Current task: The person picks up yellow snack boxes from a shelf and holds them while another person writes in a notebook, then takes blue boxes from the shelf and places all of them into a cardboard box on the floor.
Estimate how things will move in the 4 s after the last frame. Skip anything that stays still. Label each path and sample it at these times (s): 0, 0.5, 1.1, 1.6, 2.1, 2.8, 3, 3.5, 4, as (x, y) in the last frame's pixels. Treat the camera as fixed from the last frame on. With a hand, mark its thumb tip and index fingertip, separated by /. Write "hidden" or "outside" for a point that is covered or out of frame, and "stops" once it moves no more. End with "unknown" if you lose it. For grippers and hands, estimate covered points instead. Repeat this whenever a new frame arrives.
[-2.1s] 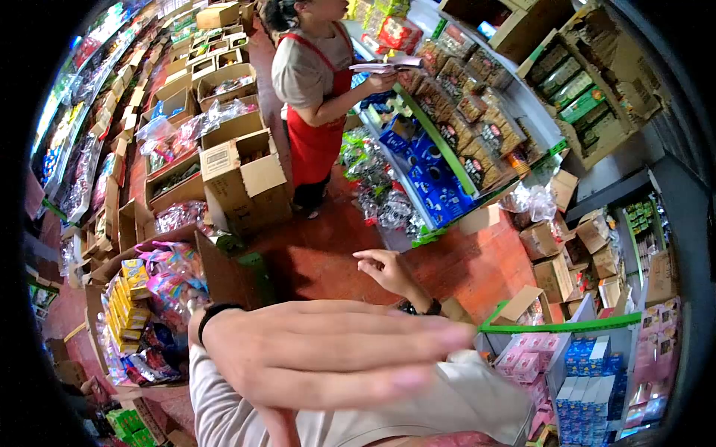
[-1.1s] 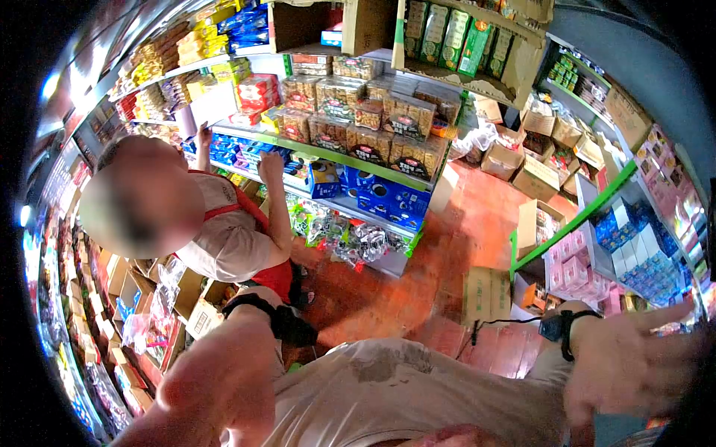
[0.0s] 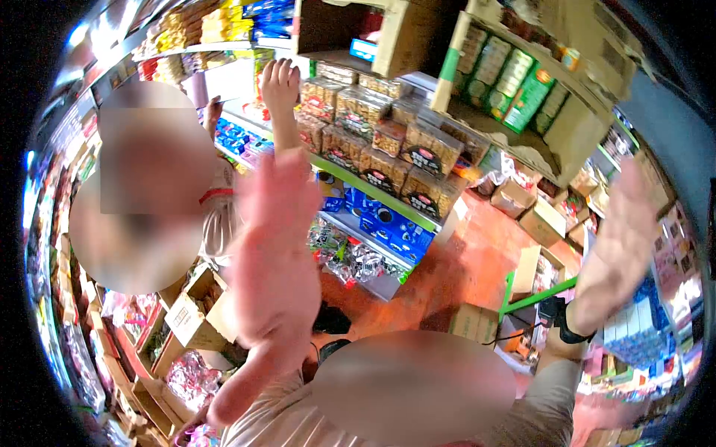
left hand: (226, 397)/(273, 197) (358, 155)/(397, 114) (404, 161)/(434, 108) (406, 165)/(433, 121) (364, 70)/(371, 42) outside outside outside outside
right hand: (607, 250)/(627, 178) (497, 152)/(495, 122) (517, 157)/(513, 141) (509, 153)/(508, 139) (413, 40)/(410, 5) outside outside outside outside

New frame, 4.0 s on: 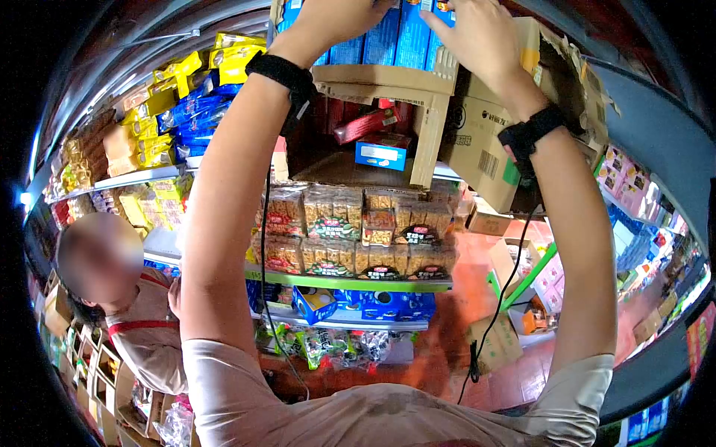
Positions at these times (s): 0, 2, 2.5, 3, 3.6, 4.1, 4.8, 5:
bunch of blue snack boxes: (369, 40) hidden hidden (372, 39) (209, 73) (227, 69) (320, 272) (322, 287)
blue snack box: (414, 39) hidden hidden hidden (385, 40) (322, 51) (348, 256) (357, 264)

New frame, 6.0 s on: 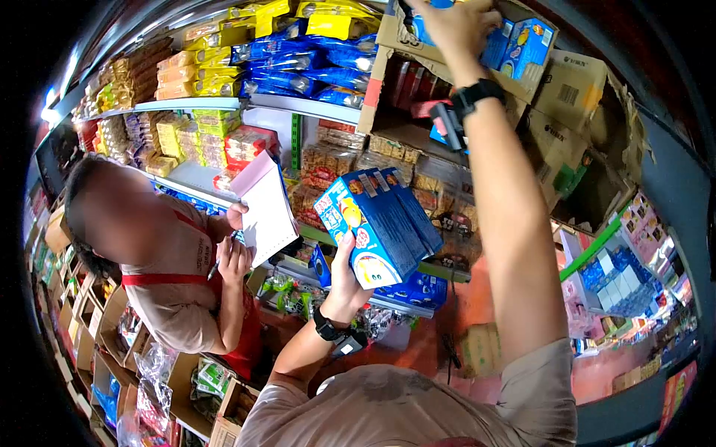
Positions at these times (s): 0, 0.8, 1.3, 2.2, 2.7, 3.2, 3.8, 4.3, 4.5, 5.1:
bunch of blue snack boxes: (369, 227) (367, 227) (337, 328) outside outside outside outside outside outside outside
blue snack box: (414, 215) (408, 209) (363, 300) outside outside outside stops
pair of blue snack boxes: (447, 20) (524, 77) (434, 270) (405, 424) outside outside outside outside outside outside
left hand: (340, 227)/(362, 213) (345, 223)/(364, 211) (325, 337)/(329, 319) outside outside outside outside outside outside outside
right hand: outside (524, 96)/(567, 69) (445, 265)/(431, 246) (396, 402)/(391, 419) outside outside outside outside outside outside

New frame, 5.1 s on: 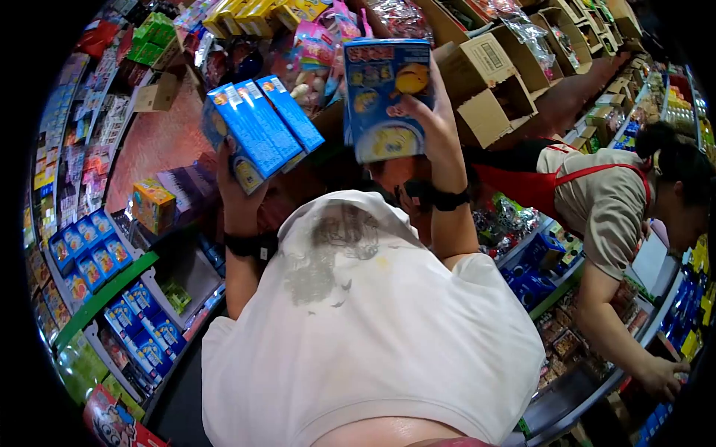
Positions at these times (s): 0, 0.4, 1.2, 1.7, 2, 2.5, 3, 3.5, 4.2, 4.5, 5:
bunch of blue snack boxes: (253, 130) (246, 133) (193, 127) (164, 65) (191, 47) (217, 65) (268, 66) (294, 63) (286, 67) (287, 43) (290, 39)
blue snack box: (291, 114) (286, 113) (227, 103) (199, 50) (222, 38) (240, 61) (248, 50) (265, 43) (268, 42) (261, 33) hidden
pair of blue snack boxes: (387, 98) (372, 92) (364, 74) (249, 48) (280, 47) (276, 62) (274, 70) (283, 65) (283, 65) (292, 43) (335, 27)
left hand: (225, 141)/(246, 122) (217, 144)/(241, 122) (170, 141)/(189, 122) (147, 77)/(168, 62) (175, 57)/(194, 45) (208, 68)/(226, 60) (249, 93)/(245, 41) (263, 84)/(265, 42) (260, 108)/(263, 52) (260, 79)/(269, 32) (283, 67)/(275, 19)
right hand: (406, 94)/(425, 51) (387, 85)/(403, 47) (378, 66)/(395, 44) (267, 46)/(296, 31) (280, 73)/(306, 34) (282, 82)/(307, 56) (254, 91)/(285, 70) (274, 82)/(303, 71) (255, 100)/(294, 78) (259, 62)/(310, 41) outside/(359, 18)

